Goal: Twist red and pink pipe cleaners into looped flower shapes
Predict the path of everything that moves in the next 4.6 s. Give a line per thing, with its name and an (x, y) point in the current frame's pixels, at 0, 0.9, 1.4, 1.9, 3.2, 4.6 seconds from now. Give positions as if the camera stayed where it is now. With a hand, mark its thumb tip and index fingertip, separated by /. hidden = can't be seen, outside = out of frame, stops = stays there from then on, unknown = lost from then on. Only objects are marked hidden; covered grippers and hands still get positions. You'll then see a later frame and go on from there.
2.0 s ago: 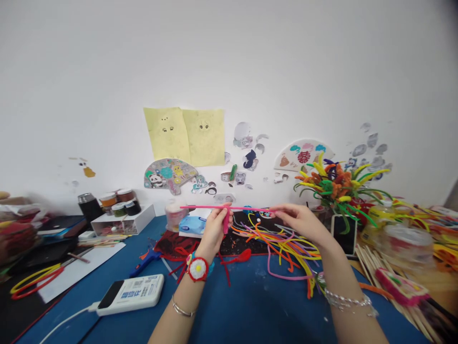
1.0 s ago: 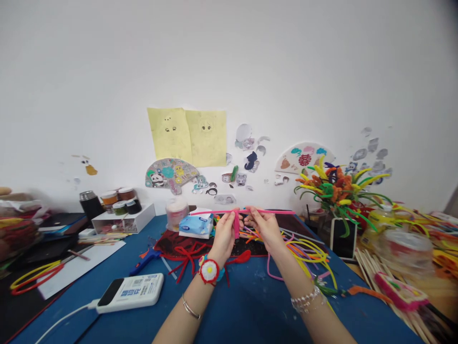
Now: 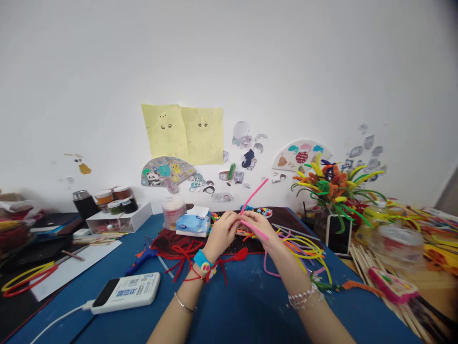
bunch of pink pipe cleaners: (241, 217) (239, 215) (245, 214) (249, 207) (240, 222) (179, 202)
blue tissue pack: (193, 224) (193, 224) (193, 224) (193, 224) (193, 224) (166, 186)
left hand: (241, 222)/(246, 221) (239, 221)/(240, 219) (244, 221)/(248, 219) (242, 217)/(245, 222) (240, 222)/(246, 223) (181, 205)/(180, 196)
right hand: (241, 216)/(239, 217) (242, 217)/(238, 215) (247, 217)/(244, 216) (245, 212)/(252, 202) (230, 225)/(230, 237) (267, 236)/(263, 232)

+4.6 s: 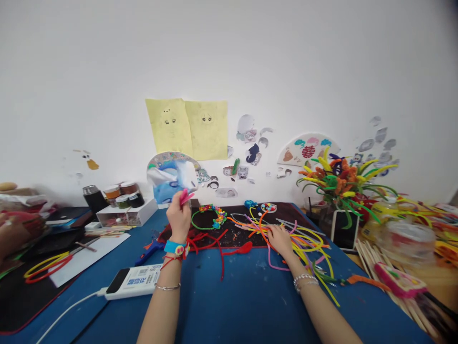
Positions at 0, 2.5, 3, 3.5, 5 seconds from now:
bunch of pink pipe cleaners: (185, 197) (252, 253) (256, 214) (222, 214) (246, 214)
blue tissue pack: (172, 182) (203, 215) stops
black scissors: hidden (421, 217) (329, 232) (251, 245) (256, 248)
left hand: (186, 199)/(185, 191) (264, 257)/(261, 248) (252, 214)/(255, 222) (222, 200)/(230, 209) (241, 215)/(244, 217)
right hand: (271, 231)/(267, 227) outside/(431, 203) unknown

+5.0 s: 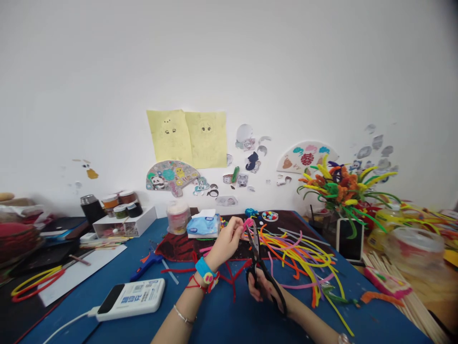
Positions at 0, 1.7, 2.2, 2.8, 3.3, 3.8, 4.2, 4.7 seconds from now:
bunch of pink pipe cleaners: (247, 225) (229, 220) (228, 228) (229, 221) (234, 226) (245, 218) (243, 245) (247, 246)
black scissors: (258, 261) (270, 250) (294, 217) hidden hidden hidden hidden hidden
left hand: (242, 226)/(245, 228) (231, 224)/(233, 225) (231, 228)/(231, 232) (230, 223)/(233, 227) (232, 216)/(237, 232) (246, 223)/(248, 228) (247, 225)/(252, 231) (251, 229)/(256, 237)
right hand: (264, 280)/(252, 284) (266, 260)/(264, 255) (292, 226)/(299, 234) (269, 219)/(268, 217) (243, 218)/(239, 219) (247, 222)/(239, 220) (252, 228)/(249, 225) (252, 231)/(253, 232)

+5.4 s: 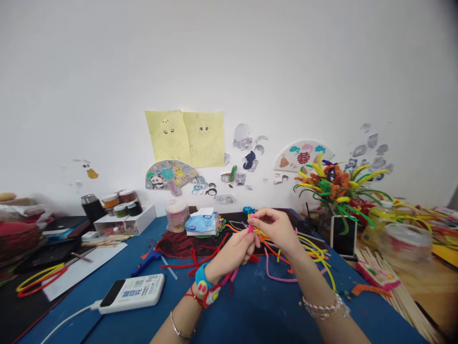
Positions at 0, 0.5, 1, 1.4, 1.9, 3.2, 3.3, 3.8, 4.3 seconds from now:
bunch of pink pipe cleaners: (248, 234) (249, 230) (248, 225) (253, 231) (248, 228) (254, 237) (254, 237) (239, 232) (229, 212)
left hand: (253, 231)/(258, 246) (253, 233)/(258, 247) (250, 230)/(255, 242) (256, 237)/(259, 249) (250, 234)/(254, 250) (255, 241)/(257, 259) (255, 241)/(257, 260) (234, 230)/(235, 225) (235, 217)/(241, 215)
right hand: (250, 221)/(253, 222) (252, 215)/(245, 219) (253, 216)/(247, 217) (252, 217)/(245, 223) (252, 215)/(244, 221) (253, 216)/(263, 230) (252, 217)/(262, 232) (250, 236)/(254, 247) (237, 223)/(232, 230)

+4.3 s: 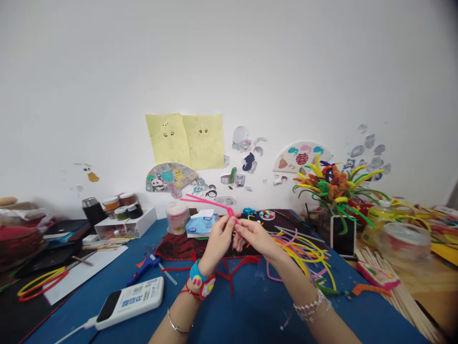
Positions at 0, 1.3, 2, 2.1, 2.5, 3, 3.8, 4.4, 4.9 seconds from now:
bunch of pink pipe cleaners: (229, 213) (243, 226) (245, 231) (245, 231) (245, 229) (230, 219) (230, 234) (238, 247) (236, 224)
left hand: (235, 218)/(241, 216) (246, 231)/(245, 223) (250, 236)/(247, 229) (250, 234)/(247, 228) (247, 228)/(246, 228) (231, 218)/(230, 218) (223, 216)/(225, 233) (236, 246)/(237, 250) (235, 220)/(235, 219)
right hand: (237, 224)/(232, 231) (252, 225)/(244, 221) (251, 228)/(248, 229) (251, 227)/(248, 228) (251, 223)/(249, 226) (240, 228)/(231, 223) (237, 239)/(233, 236) (249, 246)/(244, 245) (240, 223)/(237, 218)

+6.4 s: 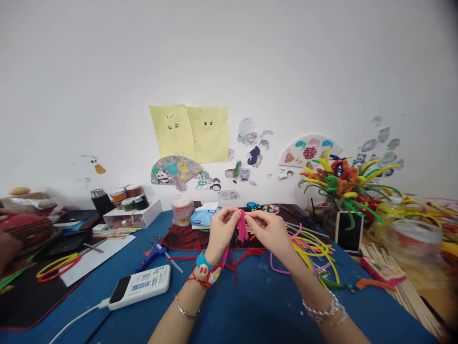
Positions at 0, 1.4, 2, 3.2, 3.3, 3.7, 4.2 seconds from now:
bunch of pink pipe cleaners: (242, 224) (248, 231) (248, 233) (240, 223) (239, 222) (232, 216) (226, 216)
left hand: (240, 212)/(242, 213) (247, 218)/(250, 222) (249, 221)/(251, 222) (236, 210)/(237, 214) (236, 210)/(236, 213) (227, 207)/(225, 210) (221, 206)/(220, 208)
right hand: (248, 218)/(244, 218) (250, 224)/(253, 230) (249, 227)/(252, 231) (240, 235)/(238, 237) (239, 234)/(239, 240) (237, 227)/(239, 215) (237, 228)/(234, 224)

